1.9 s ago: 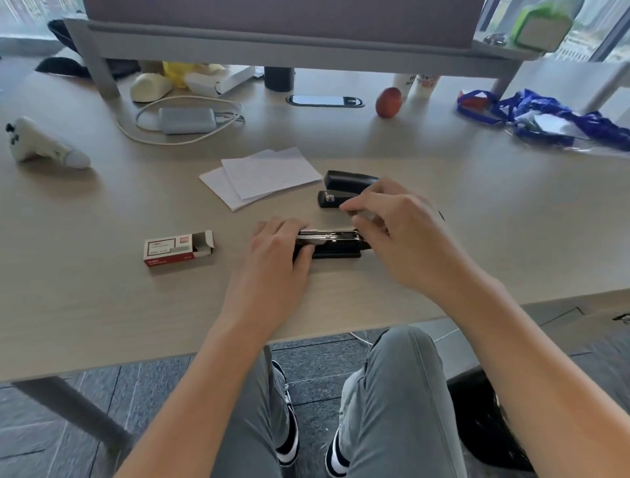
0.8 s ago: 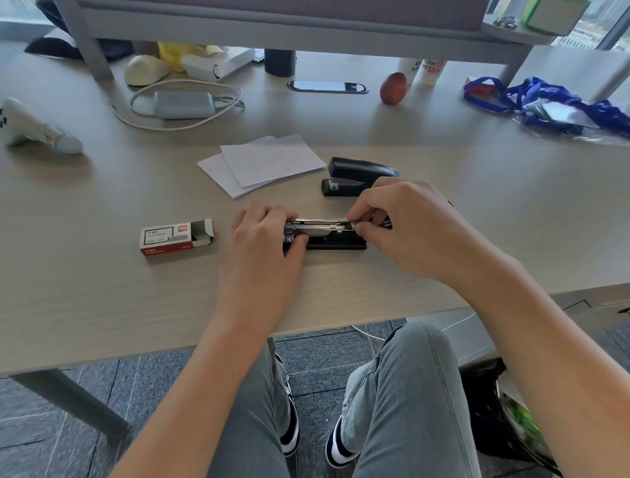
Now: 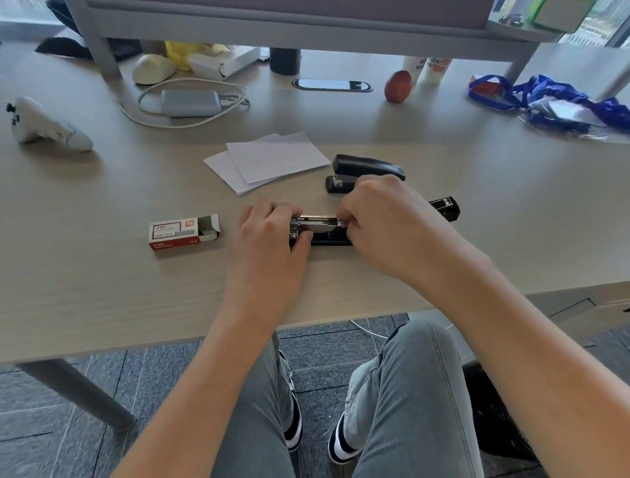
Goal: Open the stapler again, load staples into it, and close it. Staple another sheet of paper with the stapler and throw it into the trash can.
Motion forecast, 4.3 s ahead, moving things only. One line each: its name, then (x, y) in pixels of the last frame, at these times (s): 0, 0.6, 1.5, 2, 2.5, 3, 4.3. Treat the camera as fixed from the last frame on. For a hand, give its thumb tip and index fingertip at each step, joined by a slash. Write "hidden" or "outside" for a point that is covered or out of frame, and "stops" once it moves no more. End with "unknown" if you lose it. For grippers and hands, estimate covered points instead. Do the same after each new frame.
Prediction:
black stapler: (330, 231) (326, 229) (338, 231) (361, 226) (331, 224) (326, 226) (318, 200)
left hand: (304, 229)/(298, 208) (292, 236)/(286, 209) (303, 239)/(296, 198) (299, 237)/(305, 208) (302, 240)/(281, 172) (301, 241)/(295, 189) (263, 153)/(245, 136)
right hand: (357, 218)/(346, 222) (346, 228)/(332, 221) (361, 227)/(363, 236) (429, 209)/(446, 198) (344, 232)/(338, 199) (334, 213)/(320, 198) (322, 212)/(322, 195)

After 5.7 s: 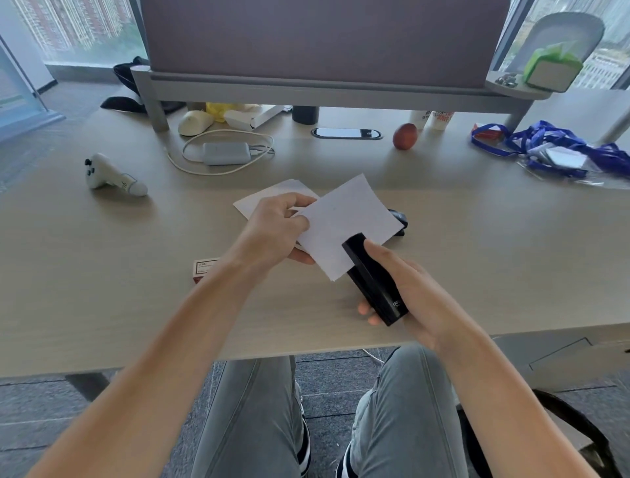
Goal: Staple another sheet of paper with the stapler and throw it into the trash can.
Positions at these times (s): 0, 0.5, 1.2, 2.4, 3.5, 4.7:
black stapler: (375, 279) (374, 276) (369, 277) (378, 261) (378, 261) hidden
white sheet of paper: (346, 225) (348, 229) (339, 229) (411, 231) outside (593, 442)
left hand: (303, 225)/(322, 210) (321, 225)/(329, 225) (308, 237)/(316, 230) (341, 203)/(358, 217) outside (603, 433)/(584, 414)
right hand: (364, 242)/(349, 271) (366, 236)/(347, 265) (343, 257)/(346, 274) (445, 225)/(450, 219) outside (613, 470)/(610, 473)

